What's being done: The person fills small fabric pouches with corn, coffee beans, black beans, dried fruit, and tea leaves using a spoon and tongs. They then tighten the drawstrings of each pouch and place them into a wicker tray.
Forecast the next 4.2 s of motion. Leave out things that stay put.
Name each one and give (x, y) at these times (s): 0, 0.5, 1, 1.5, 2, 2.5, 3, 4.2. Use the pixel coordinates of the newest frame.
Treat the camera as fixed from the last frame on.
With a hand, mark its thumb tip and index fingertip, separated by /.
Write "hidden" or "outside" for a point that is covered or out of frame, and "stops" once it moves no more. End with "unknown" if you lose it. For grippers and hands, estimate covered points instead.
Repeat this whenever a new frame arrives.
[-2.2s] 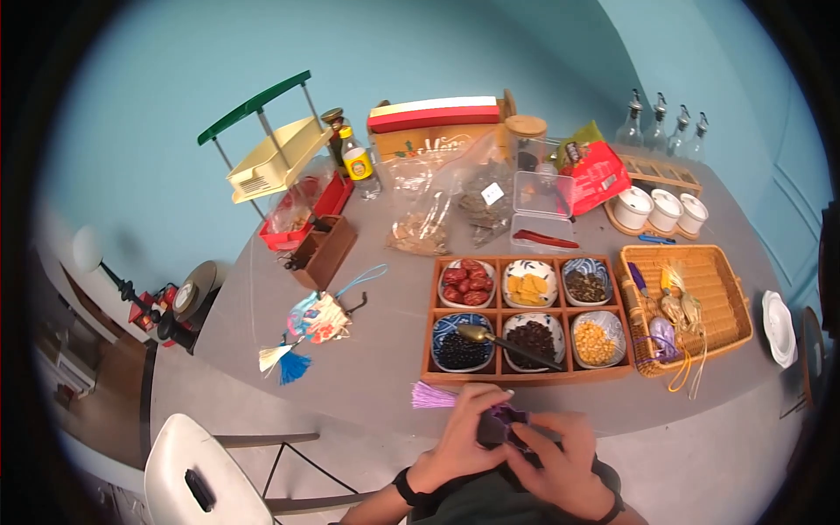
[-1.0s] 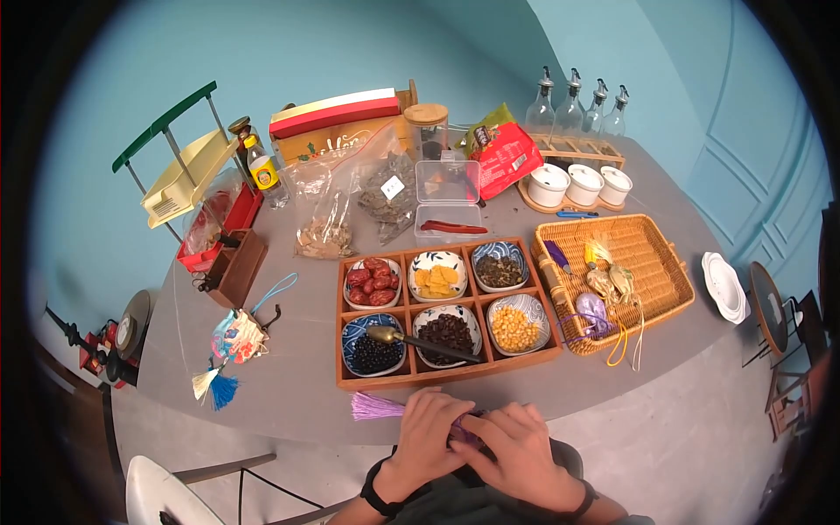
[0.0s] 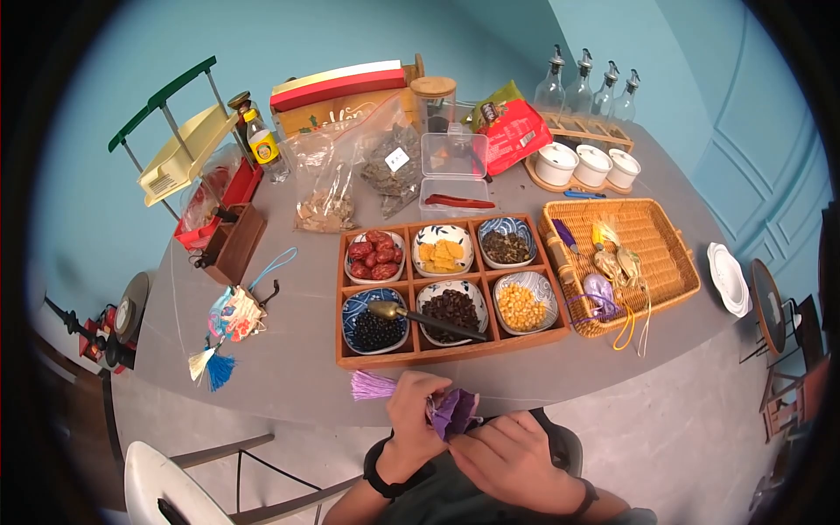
purple drawstring pouch with tassel: (450, 412) (453, 438) (483, 500) (451, 408) (441, 412) (439, 412) (441, 417) (433, 413)
left hand: (468, 401)/(447, 383) (473, 455)/(474, 396) (484, 465)/(485, 447) (465, 409)/(456, 375) (461, 419)/(452, 379) (466, 423)/(458, 378) (458, 411)/(451, 377) (452, 407)/(442, 376)
right hand: (462, 451)/(460, 439) (495, 451)/(486, 440) (515, 506)/(522, 494) (503, 417)/(497, 402) (474, 420)/(475, 402) (477, 427)/(466, 414) (478, 429)/(469, 416) (482, 425)/(481, 411)

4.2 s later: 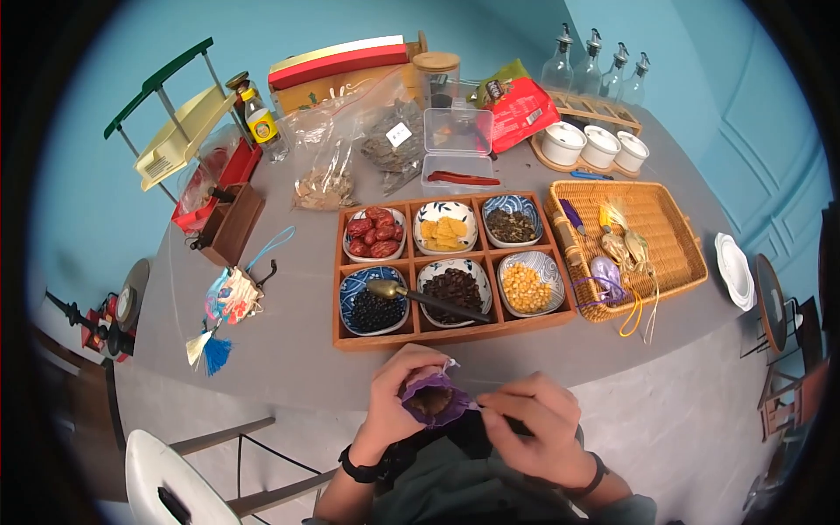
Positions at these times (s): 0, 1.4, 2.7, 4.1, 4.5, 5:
gold spoon with black handle: (425, 299) (535, 208) (531, 227) (545, 220) (550, 206) (551, 219)
right hand: (484, 413)/(484, 398) (575, 236)/(573, 223) (565, 230)/(566, 222) (567, 203)/(576, 206) (566, 213)/(568, 202) (579, 213)/(582, 218)

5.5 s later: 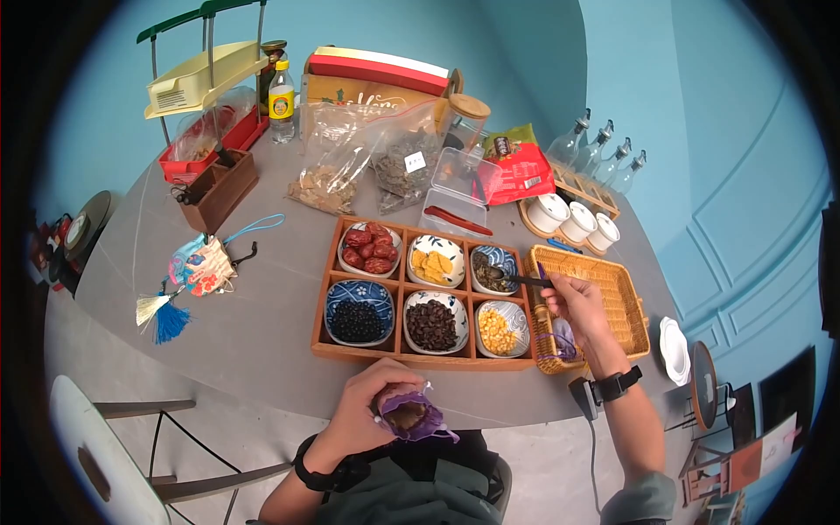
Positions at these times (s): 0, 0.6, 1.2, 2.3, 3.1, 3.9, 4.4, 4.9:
purple drawstring pouch with tassel: (407, 415) (407, 413) (401, 400) (400, 404) (438, 380) (481, 259) (477, 257) (474, 236)
gold spoon with black handle: (524, 280) (527, 283) (528, 281) (530, 280) (541, 279) (557, 264) (544, 263) (580, 247)
left hand: (425, 421)/(419, 383) (424, 419)/(422, 382) (422, 419)/(415, 356) (425, 427)/(422, 363) (456, 406)/(470, 350) (493, 292)/(495, 250) (497, 289)/(497, 246) (496, 271)/(494, 230)
right hand: (554, 275)/(546, 282) (566, 284)/(556, 289) (566, 284)/(555, 288) (567, 286)/(558, 289) (577, 281)/(566, 287) (600, 266)/(588, 269) (584, 255)/(571, 262) (594, 262)/(590, 245)

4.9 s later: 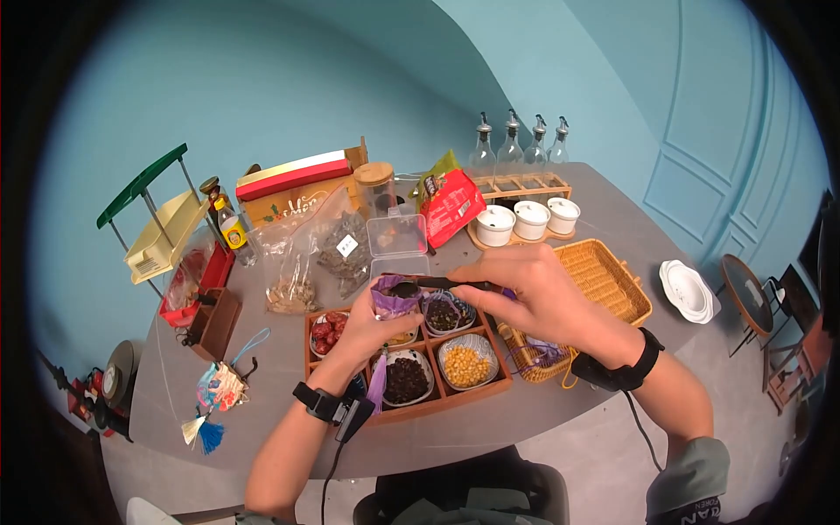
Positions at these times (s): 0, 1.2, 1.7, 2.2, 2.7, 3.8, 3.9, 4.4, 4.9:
purple drawstring pouch with tassel: (392, 298) (402, 365) (404, 367) (405, 365) (406, 357) (412, 326) (411, 325) (408, 329) (402, 331)
gold spoon with black handle: (446, 283) (483, 288) (480, 293) (480, 306) (478, 303) (478, 292) (474, 300) (459, 308) (455, 309)
left hand: (422, 320)/(411, 284) (422, 389)/(415, 349) (422, 391)/(417, 352) (423, 387)/(418, 348) (426, 377)/(417, 341) (435, 345)/(424, 311) (434, 344)/(424, 310) (433, 349)/(424, 316) (427, 350)/(416, 316)
right hand: (464, 291)/(460, 275) (500, 293)/(497, 281) (499, 292)/(498, 283) (498, 293)/(500, 304) (508, 289)/(504, 300) (522, 265)/(517, 278) (517, 272)/(511, 283) (487, 286)/(482, 298) (504, 322)/(502, 305)

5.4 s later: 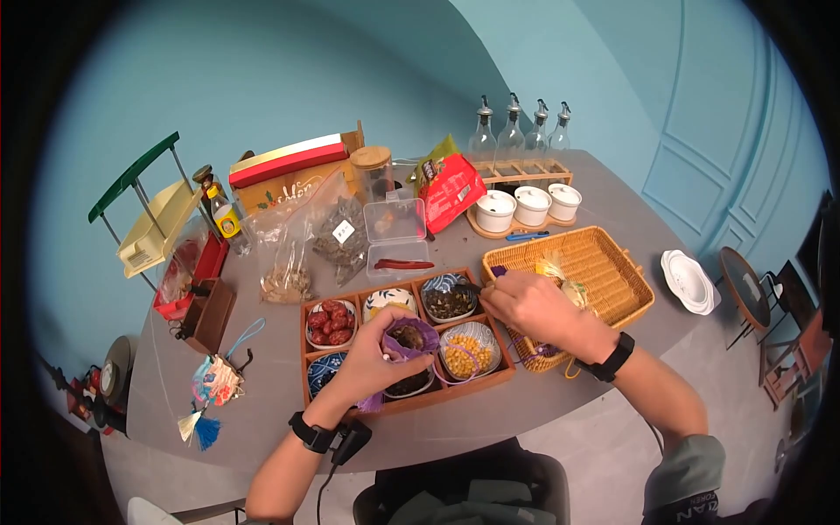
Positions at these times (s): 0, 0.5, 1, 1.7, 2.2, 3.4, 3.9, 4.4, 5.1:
purple drawstring pouch with tassel: (408, 340) (408, 347) (408, 346) (409, 343) (409, 330) (407, 317) (401, 316) (399, 317) (387, 385)
gold spoon with black handle: (478, 293) (483, 303) (487, 300) (484, 296) (488, 289) (452, 306) (452, 314) (466, 297) (479, 288)
left hand: (432, 360)/(419, 323) (431, 365)/(419, 327) (430, 365)/(419, 326) (431, 362)/(419, 324) (433, 351)/(421, 316) (433, 339)/(423, 303) (430, 337)/(417, 300) (429, 337)/(416, 299) (431, 412)/(409, 354)
right hand: (491, 307)/(493, 296) (493, 304)/(493, 294) (495, 303)/(499, 299) (512, 287)/(509, 296) (524, 275)/(520, 285) (485, 309)/(481, 293) (497, 334)/(491, 314) (516, 306)/(511, 290) (524, 272)/(515, 279)

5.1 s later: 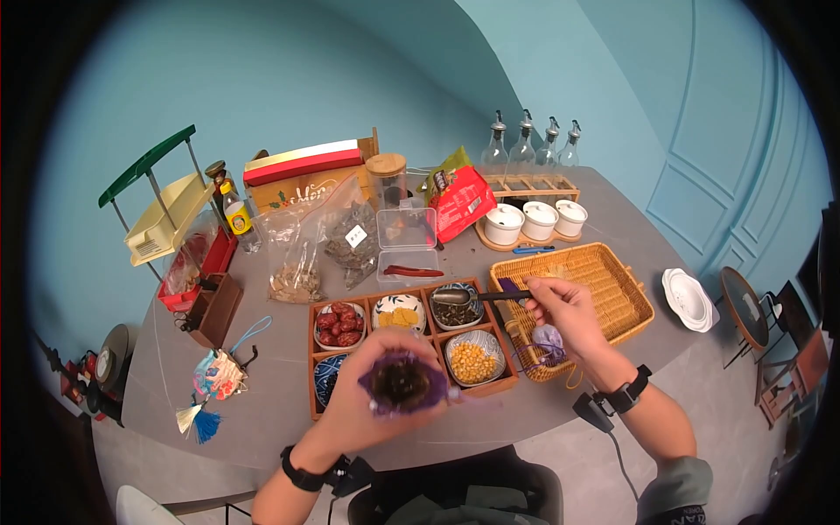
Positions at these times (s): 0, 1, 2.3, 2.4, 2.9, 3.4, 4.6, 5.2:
purple drawstring pouch with tassel: (402, 383) (423, 474) (416, 462) (418, 460) (437, 458) (417, 477) (423, 494) (449, 484)
gold spoon with black handle: (488, 297) (481, 316) (476, 321) stops
left hand: (442, 411)/(424, 354) (453, 486)/(441, 444) (449, 484)/(418, 419) (448, 485)/(415, 416) (426, 485)/(390, 421) (409, 479)/(390, 479) (369, 492)/(373, 500) (448, 487)/(447, 460)
right hand: (532, 283)/(523, 289) (510, 333)/(514, 322) (512, 383)/(515, 373) (497, 443)/(499, 438) (452, 471)/(455, 458) (447, 475)/(455, 469) (449, 491)/(445, 453) (471, 469)/(463, 462)

